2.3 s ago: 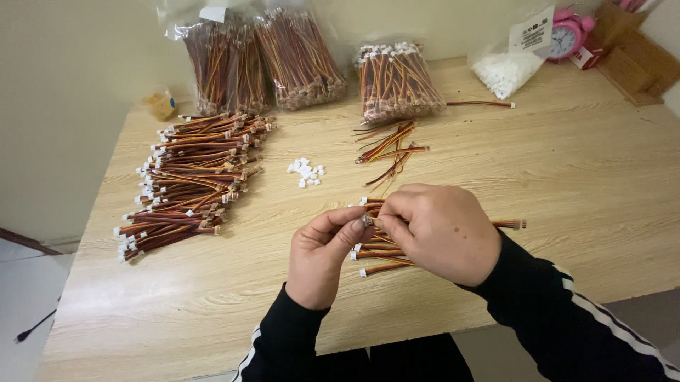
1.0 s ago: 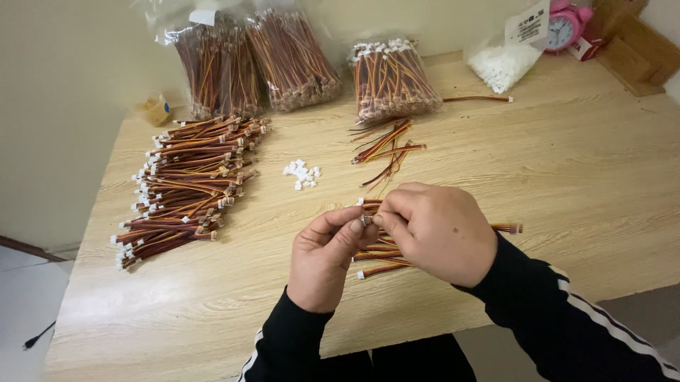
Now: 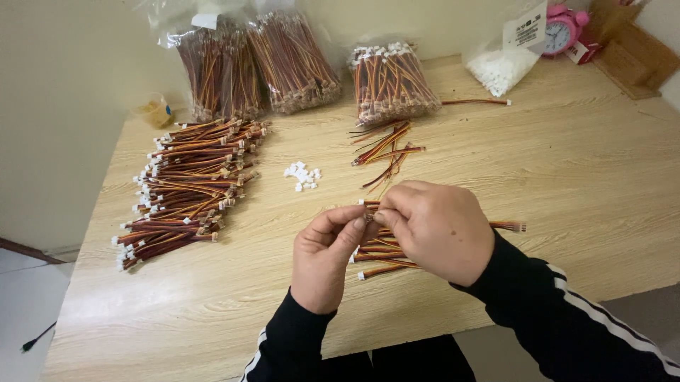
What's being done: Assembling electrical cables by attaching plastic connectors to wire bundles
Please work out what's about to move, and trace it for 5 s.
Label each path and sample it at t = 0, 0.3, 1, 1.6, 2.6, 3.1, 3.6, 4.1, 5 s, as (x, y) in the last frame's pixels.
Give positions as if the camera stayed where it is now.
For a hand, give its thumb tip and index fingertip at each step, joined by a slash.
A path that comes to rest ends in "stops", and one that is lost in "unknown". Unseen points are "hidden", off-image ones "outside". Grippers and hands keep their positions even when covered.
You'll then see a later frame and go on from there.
red, yellow and brown wire cable: (446, 222) (447, 223) (379, 217) (432, 219) (430, 219) (433, 219) (370, 219) (433, 214) (368, 211)
left hand: (361, 224)/(364, 212) (365, 227)/(365, 215) (363, 223)/(365, 208) (359, 222)/(360, 208) (359, 220)/(360, 207) (359, 222)/(359, 207) (356, 218)/(360, 203) (361, 216)/(364, 207) (354, 208)/(358, 197)
right hand: (382, 215)/(392, 217) (379, 214)/(391, 217) (382, 210)/(381, 219) stops

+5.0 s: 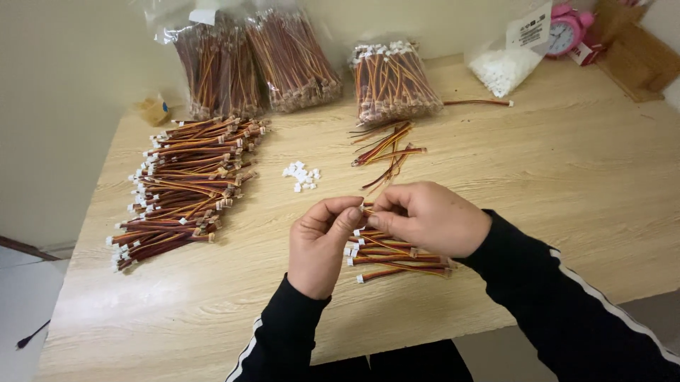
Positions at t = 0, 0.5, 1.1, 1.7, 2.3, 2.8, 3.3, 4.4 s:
red, yellow and brown wire cable: (369, 214) (369, 218) (371, 219) (370, 218) (409, 188) stops
small white plastic connector: (360, 210) (360, 217) (362, 216) (362, 216) (384, 217) stops
red, yellow and brown wire cable: (396, 152) (396, 152) (396, 152) (396, 152) (396, 152) (386, 158) (398, 140) (384, 203)
left hand: (354, 210)/(358, 199) (358, 217)/(360, 206) (356, 215)/(360, 205) (362, 216)/(365, 203) (363, 211)/(360, 199) (350, 204)/(352, 193) (366, 188)/(367, 166) (390, 218)/(397, 208)
right hand: (376, 218)/(379, 224) (375, 224)/(384, 227) (376, 222)/(381, 226) (376, 217)/(382, 233) (394, 161)/(403, 179) (412, 157)/(417, 160) (421, 133)/(417, 135) (391, 203)/(394, 201)

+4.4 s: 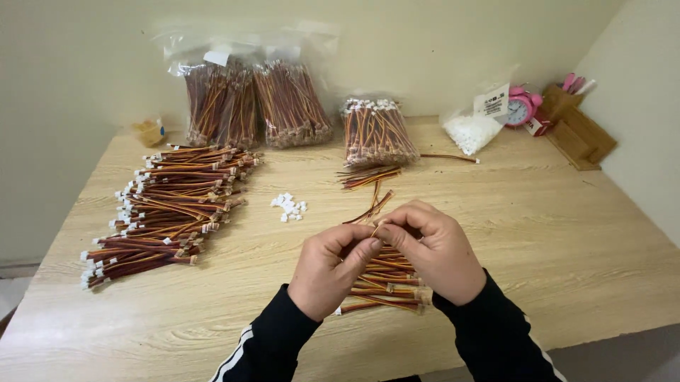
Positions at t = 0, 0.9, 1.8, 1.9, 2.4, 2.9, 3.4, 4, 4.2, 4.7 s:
red, yellow and brown wire cable: (376, 228) (373, 231) (372, 231) (394, 230) (367, 241) (361, 237) (361, 241) stops
left hand: (378, 244)/(384, 236) (375, 242)/(384, 240) (352, 243)/(356, 241) (358, 244)/(362, 242) (356, 248)/(359, 246) (358, 244)/(360, 243) (355, 243)/(359, 243) (329, 237)/(345, 236) (345, 240)/(349, 241) (353, 245)/(355, 247)
right hand: (380, 230)/(382, 229) (370, 230)/(376, 236) (377, 226)/(381, 216) (365, 237)/(367, 232) (373, 241)/(375, 248) (369, 239)/(371, 250) (371, 240)/(373, 253) (369, 246)/(368, 254) stops

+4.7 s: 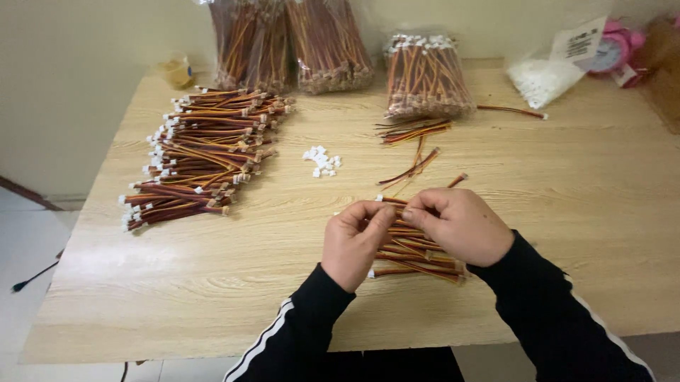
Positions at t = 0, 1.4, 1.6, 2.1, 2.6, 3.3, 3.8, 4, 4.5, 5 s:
red, yellow and brown wire cable: (401, 213) (402, 203) (401, 210) (404, 227) (405, 224) (399, 230) (400, 229) (465, 242) (471, 243) (470, 237)
small white plastic connector: hidden hidden (361, 194) (387, 224) (395, 223) (383, 227) stops
left hand: (391, 210)/(393, 212) (328, 174)/(327, 169) (355, 192)/(361, 186) (375, 216)/(390, 210) (389, 237)/(398, 218) (372, 222)/(385, 214) (374, 226)/(385, 215) (375, 226)/(385, 216) (378, 230)/(386, 219) (381, 230)/(385, 218)
right hand: (408, 211)/(411, 221) (410, 203)/(409, 212) (411, 209)/(412, 219) (412, 226)/(414, 234) (409, 222)/(421, 234) (407, 232)/(414, 240) (409, 231)/(415, 239) (411, 231)/(417, 239) (410, 225)/(421, 235) (412, 228)/(416, 232)

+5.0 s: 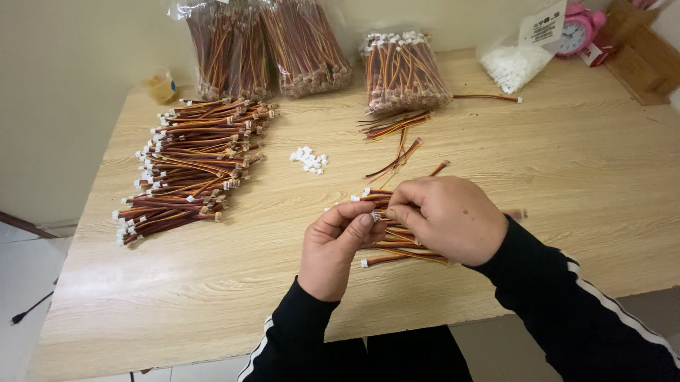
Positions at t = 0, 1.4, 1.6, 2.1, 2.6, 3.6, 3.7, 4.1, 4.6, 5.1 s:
red, yellow and brown wire cable: (450, 214) (443, 209) (440, 209) (436, 207) (432, 202) (430, 203) (431, 206) hidden hidden hidden
red, yellow and brown wire cable: (396, 160) (396, 160) (396, 160) (396, 160) (396, 160) (396, 160) (396, 160) (396, 160) (387, 164) (385, 174)
left hand: (368, 218)/(371, 206) (371, 211)/(376, 201) (372, 208)/(377, 198) (371, 204)/(376, 196) (368, 203)/(374, 195) (374, 205)/(377, 199) (375, 208)/(377, 204) (356, 198)/(354, 188) (362, 202)/(364, 193) (362, 206)/(365, 197)
right hand: (395, 211)/(400, 215) (390, 203)/(396, 210) (386, 205)/(392, 211) (385, 200)/(390, 205) (385, 195)/(388, 201) (382, 197)/(387, 204) (388, 198)/(391, 207) (423, 152)/(426, 141) (413, 154)/(423, 150) (407, 156)/(405, 135)

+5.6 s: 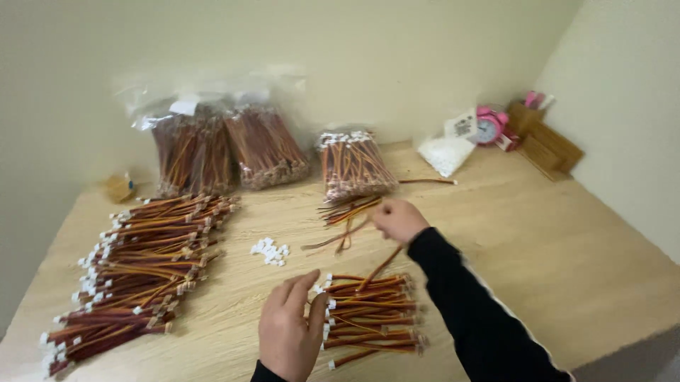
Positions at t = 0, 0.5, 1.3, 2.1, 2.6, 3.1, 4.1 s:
red, yellow and brown wire cable: (342, 236) (368, 293) (367, 311) (361, 306) (341, 324) (342, 321) (340, 315)
left hand: (325, 294)/(317, 272) (357, 309)/(359, 287) (348, 315)/(354, 316) (327, 319)/(327, 326) (333, 325)/(335, 330) (334, 322)/(337, 321) (336, 311)/(339, 317)
right hand: (374, 216)/(377, 226) (356, 287)/(370, 303) (381, 291)/(383, 305) (388, 296)/(386, 283) (347, 316)/(348, 321) (352, 315)/(357, 321) (351, 314)/(354, 318)

